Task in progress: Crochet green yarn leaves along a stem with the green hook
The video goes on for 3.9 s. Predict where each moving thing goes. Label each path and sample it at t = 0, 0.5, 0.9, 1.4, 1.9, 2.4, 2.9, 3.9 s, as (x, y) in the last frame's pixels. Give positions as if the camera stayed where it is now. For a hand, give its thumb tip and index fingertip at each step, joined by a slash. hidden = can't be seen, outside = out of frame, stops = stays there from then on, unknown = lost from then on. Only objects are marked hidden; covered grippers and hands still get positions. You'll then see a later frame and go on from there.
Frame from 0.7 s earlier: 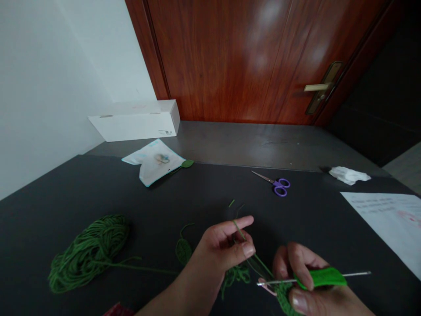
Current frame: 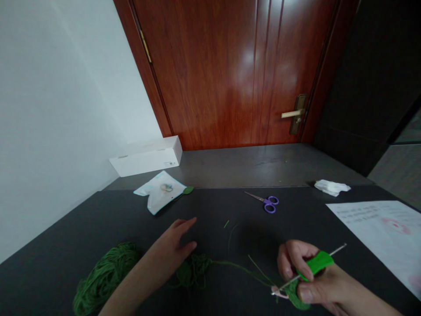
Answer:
green-handled crochet hook: (314, 266) (327, 258) (322, 263) (316, 271) (325, 278) (319, 272) (322, 268) (347, 296)
green crochet leaf with wire stem: (297, 296) (316, 287) (308, 290) (287, 277) (291, 284) (288, 277) (292, 281) (282, 275)
pink stitch marker: (279, 292) (298, 281) (291, 284) (272, 270) (271, 272) (267, 272) (271, 279) (267, 274)
left hand: (203, 239)/(207, 217) (256, 233)/(276, 223) (247, 266)/(267, 273) (288, 289)/(273, 229) (293, 291)/(270, 235) (287, 286)/(267, 234) (291, 293)/(268, 232) (282, 280)/(266, 229)
right hand: (305, 300)/(310, 283) (332, 287)/(325, 271) (320, 284)/(318, 276) (294, 279)/(305, 282) (316, 260)/(305, 272) (300, 274)/(307, 276) (312, 251)/(303, 267) (348, 284)/(332, 302)

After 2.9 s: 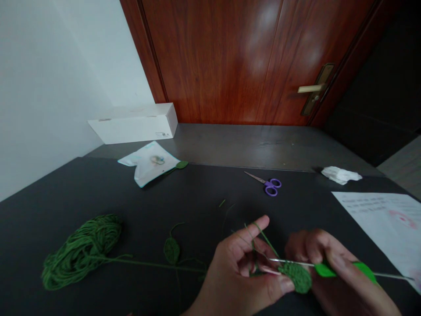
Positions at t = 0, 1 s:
green-handled crochet hook: (343, 270) (369, 304)
green crochet leaf with wire stem: (297, 276) (285, 268)
left hand: (297, 292)/(269, 218) (286, 275)/(268, 215)
right hand: (332, 249)/(315, 264) (375, 291)/(346, 305)

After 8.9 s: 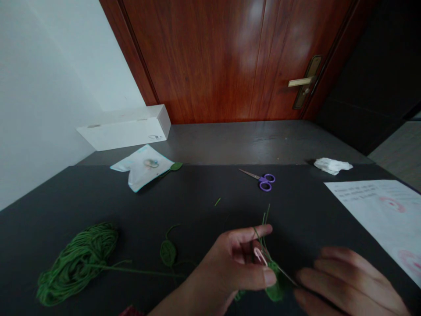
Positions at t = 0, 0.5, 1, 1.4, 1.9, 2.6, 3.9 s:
green-handled crochet hook: (329, 298) (327, 283) (326, 269) (325, 259) (321, 265) (319, 263) hidden
green crochet leaf with wire stem: (274, 283) (274, 305) (280, 304) (277, 272) (282, 265) (275, 260) (257, 255)
pink stitch marker: (261, 256) (265, 273) (266, 278) (260, 255) (265, 258) (258, 244) (240, 231)
left hand: (286, 284)/(273, 229) (278, 312)/(304, 270) outside/(303, 275) (281, 271)/(268, 224) (288, 279)/(268, 221) (275, 258)/(266, 221) (257, 235)/(250, 208)

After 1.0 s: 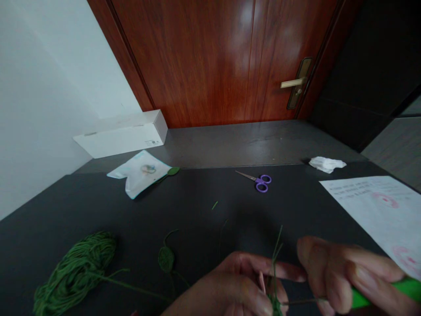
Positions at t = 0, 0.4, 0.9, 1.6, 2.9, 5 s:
green-handled crochet hook: (320, 269) (319, 259) (315, 266) (314, 263) hidden (291, 262)
green crochet leaf with wire stem: (276, 307) (274, 275) (278, 268) (272, 263) (254, 258) (263, 257)
pink stitch marker: (262, 282) (256, 258) (261, 261) (254, 247) (236, 234) (247, 243)
left hand: outside/(298, 277) (276, 273)/(264, 226) (284, 282)/(265, 224) (270, 261)/(262, 223) (253, 238)/(246, 211) (265, 257)/(250, 215)

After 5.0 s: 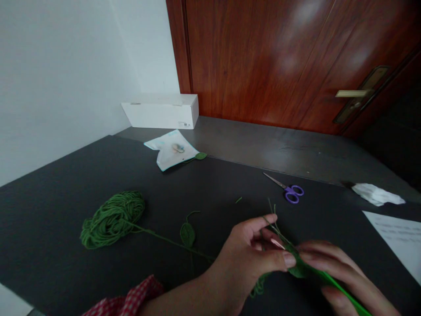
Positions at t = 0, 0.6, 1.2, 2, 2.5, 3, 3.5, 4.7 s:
green-handled crochet hook: (332, 281) (344, 275) (334, 269) (337, 274) (345, 282) (346, 284) (346, 286) (349, 281)
green crochet leaf with wire stem: (295, 264) (306, 270) (302, 270) (308, 281) (307, 276) (304, 273) (301, 262) (303, 265)
pink stitch marker: (278, 244) (288, 252) (288, 251) (292, 262) (296, 261) (289, 253) (292, 245) (287, 262)
left hand: (307, 265)/(281, 218) (297, 260)/(282, 221) (303, 261)/(278, 218) (309, 282)/(281, 225) (313, 277)/(277, 215) (301, 256)/(280, 211) (305, 275)/(282, 220) (300, 267)/(291, 239)
right hand: (320, 292)/(298, 266) (301, 260)/(308, 258) (293, 255)/(294, 251) (294, 257)/(293, 270) (298, 258)/(293, 260) (306, 267)/(303, 259) (305, 262)/(311, 258) (302, 259)/(312, 262)

